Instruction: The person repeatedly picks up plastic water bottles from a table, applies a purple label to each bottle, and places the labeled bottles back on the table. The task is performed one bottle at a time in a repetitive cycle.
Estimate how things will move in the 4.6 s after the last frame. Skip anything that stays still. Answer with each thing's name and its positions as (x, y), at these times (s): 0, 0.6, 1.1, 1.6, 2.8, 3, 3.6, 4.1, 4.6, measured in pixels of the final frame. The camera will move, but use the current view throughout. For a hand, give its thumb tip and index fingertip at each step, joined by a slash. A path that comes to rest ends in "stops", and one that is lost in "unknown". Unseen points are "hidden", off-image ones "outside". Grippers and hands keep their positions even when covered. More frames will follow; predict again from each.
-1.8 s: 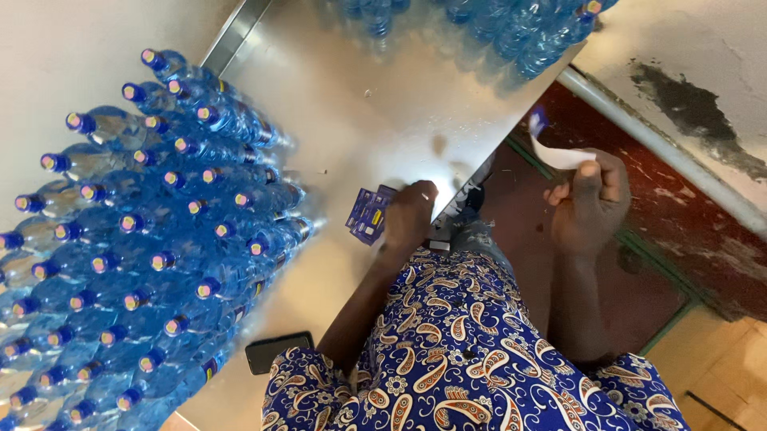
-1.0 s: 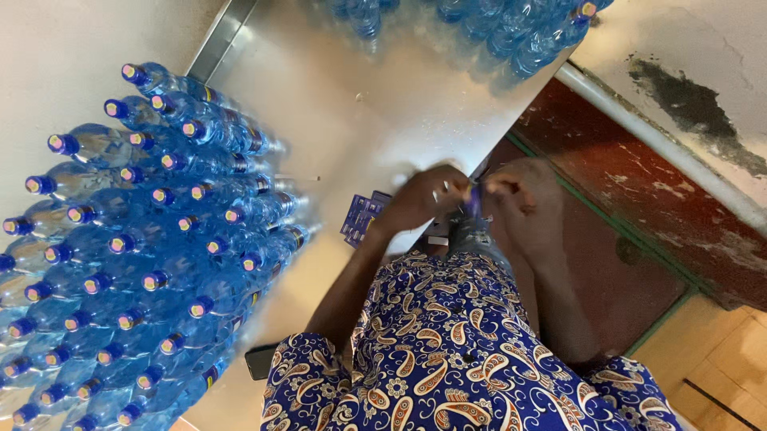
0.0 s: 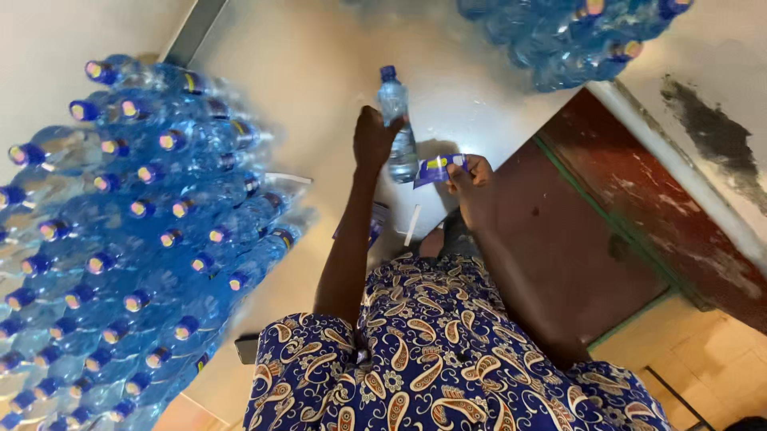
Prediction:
clear blue water bottle: (397, 126) (441, 119) (441, 119) (441, 119) (448, 123) (447, 125) (467, 140) (453, 133) (397, 151)
purple bottle label: (439, 169) (434, 163) (440, 165) (448, 169) (446, 167) (443, 168) (464, 169) (450, 182) (407, 196)
left hand: (415, 116)/(382, 118) (421, 159)/(415, 160) (421, 162)/(421, 164) (431, 164)/(429, 164) (427, 156)/(425, 154) (427, 154)/(429, 146) (462, 148)/(464, 140) (427, 159)/(446, 140) (371, 157)/(423, 138)
right hand: (451, 168)/(460, 177) (453, 160)/(455, 160) (464, 159)/(463, 164) (469, 167)/(467, 172) (484, 166)/(465, 156) (468, 153)/(460, 139) (474, 163)/(459, 171) (482, 160)/(450, 149) (427, 205)/(416, 157)

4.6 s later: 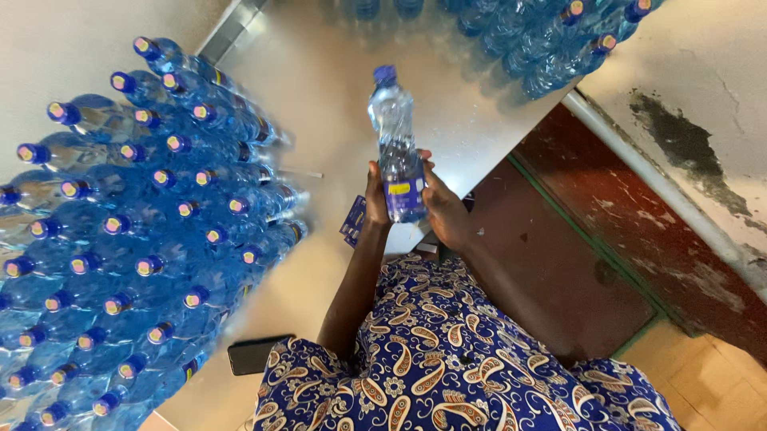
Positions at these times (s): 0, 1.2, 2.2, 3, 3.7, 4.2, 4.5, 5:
clear blue water bottle: (397, 144) (243, 152) (254, 147) stops
purple bottle label: hidden hidden hidden (375, 203) (428, 197) (424, 218) (429, 225) (437, 208)
left hand: (369, 159)/(417, 141) (275, 148)/(232, 155) (465, 231)/(465, 189) (376, 193)/(378, 187) (424, 214)/(420, 183) (415, 210)/(422, 208) (426, 223)/(428, 224) (423, 208)/(428, 216)
right hand: (426, 198)/(411, 159) (401, 227)/(398, 202) (466, 202)/(457, 214) (437, 210)/(441, 196) (444, 197)/(439, 190) (449, 209)/(443, 203) (445, 209)/(442, 209) (437, 223)/(448, 191)

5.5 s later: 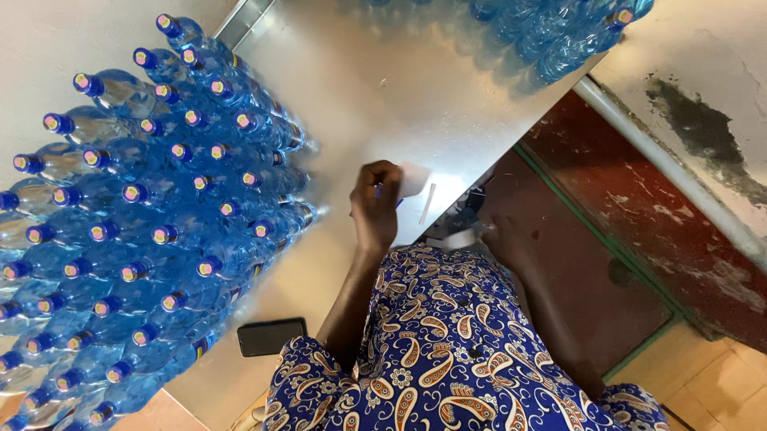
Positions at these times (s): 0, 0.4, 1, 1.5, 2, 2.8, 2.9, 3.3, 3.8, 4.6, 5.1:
clear blue water bottle: hidden hidden hidden hidden hidden outside outside (391, 90) (427, 113) stops
purple bottle label: (405, 182) (449, 204) (449, 208) (588, 156) (485, 195) (501, 214) (504, 209) (466, 187) (428, 143) (427, 155) (430, 156)
left hand: (397, 177)/(395, 176) (443, 205)/(439, 202) (434, 192)/(440, 195) (470, 215)/(471, 211) (479, 184)/(483, 192) outside outside (414, 92)/(386, 99) (418, 143)/(404, 134) (407, 147)/(405, 149) (409, 148)/(409, 149)
right hand: (477, 236)/(487, 216) (458, 206)/(458, 198) (456, 205)/(456, 199) (620, 180)/(606, 181) (494, 236)/(510, 190) (511, 212)/(517, 207) (506, 212)/(511, 211) (472, 186)/(482, 184) (439, 149)/(446, 139) (448, 152)/(448, 154) (450, 152)/(451, 155)

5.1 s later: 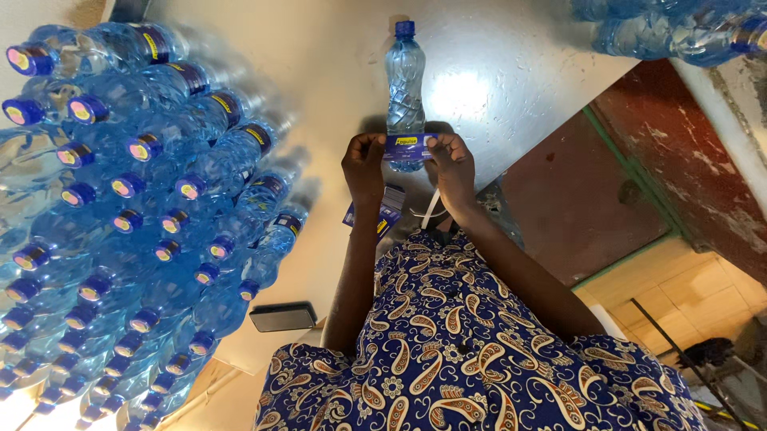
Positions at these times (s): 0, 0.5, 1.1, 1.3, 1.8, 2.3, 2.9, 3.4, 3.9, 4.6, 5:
clear blue water bottle: (405, 96) (403, 93) (404, 105) (408, 113) (382, 133) (376, 142) (359, 152) (328, 156) (262, 176) (254, 175) (254, 175)
purple bottle label: (406, 147) (404, 144) (410, 142) (416, 148) (397, 167) (410, 183) (388, 195) (361, 188) hidden hidden hidden
stack of purple labels: (386, 213) (386, 213) (386, 213) (386, 213) (386, 213) (386, 213) (386, 213) (386, 213) (386, 213) (359, 204) (361, 206)
left hand: (383, 141)/(383, 141) (380, 131)/(382, 131) (387, 133)/(389, 130) (390, 132)/(391, 122) (361, 115)/(395, 118) (328, 118)/(359, 102) (352, 134)/(319, 127) (341, 146)/(288, 144) (280, 167)/(224, 166) (358, 188)/(342, 182) (351, 182)/(347, 182)
right hand: (427, 141)/(429, 143) (427, 131)/(431, 123) (434, 114)/(423, 122) (429, 127)/(416, 134) (407, 150)/(407, 143) (419, 148)/(383, 172) (383, 203)/(385, 163) (392, 227)/(396, 192) (403, 226)/(407, 194) (389, 202)/(384, 185) (394, 202)/(395, 184)

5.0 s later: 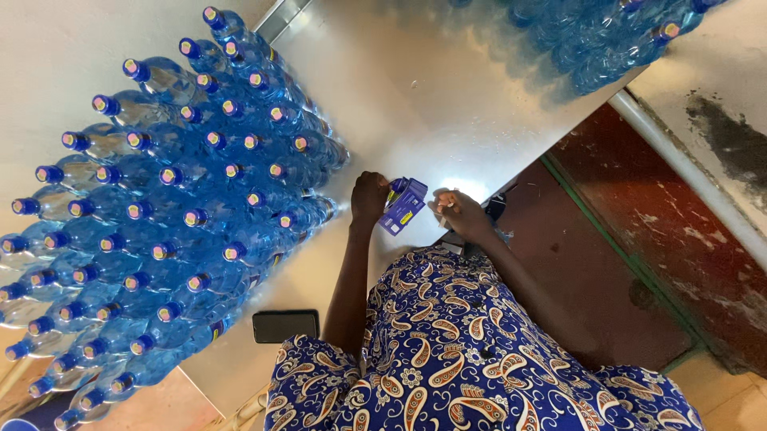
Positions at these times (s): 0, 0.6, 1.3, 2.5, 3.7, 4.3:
purple bottle label: (397, 192) (432, 189) (435, 208) (469, 208) (497, 202) (506, 201)
left hand: (394, 185)/(389, 185) (441, 203)/(434, 184) (447, 194)/(449, 196) (471, 200)/(471, 196) (491, 194)/(492, 198) (502, 200)/(499, 198)
right hand: (432, 210)/(434, 195) (440, 179)/(435, 171) (453, 191)/(449, 189) (489, 210)/(487, 200) (511, 209)/(508, 203) (509, 212)/(511, 208)

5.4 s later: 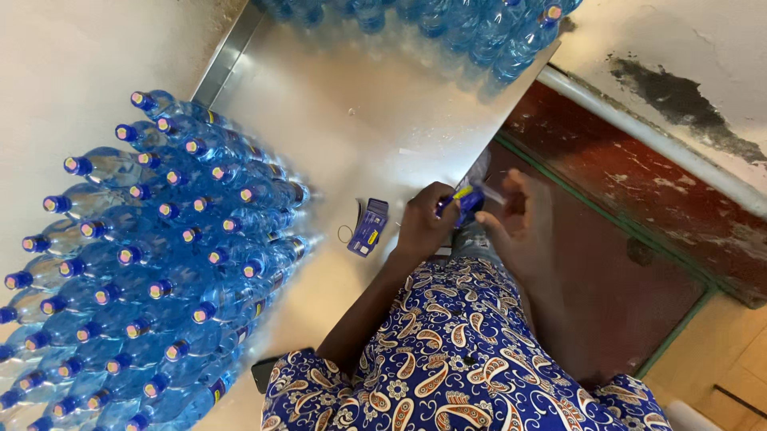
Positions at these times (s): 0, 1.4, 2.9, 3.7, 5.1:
clear blue water bottle: hidden (413, 151) (432, 146) (425, 150) (404, 165)
purple bottle label: (464, 202) (427, 173) (435, 189) (428, 187) (430, 206)
left hand: (458, 205)/(454, 203) (399, 153)/(395, 149) (420, 187)/(415, 190) (411, 178)/(413, 182) (401, 166)/(405, 153)
right hand: (476, 220)/(514, 179) (442, 173)/(448, 170) (454, 177)/(453, 187) (450, 168)/(446, 171) (445, 180)/(422, 179)

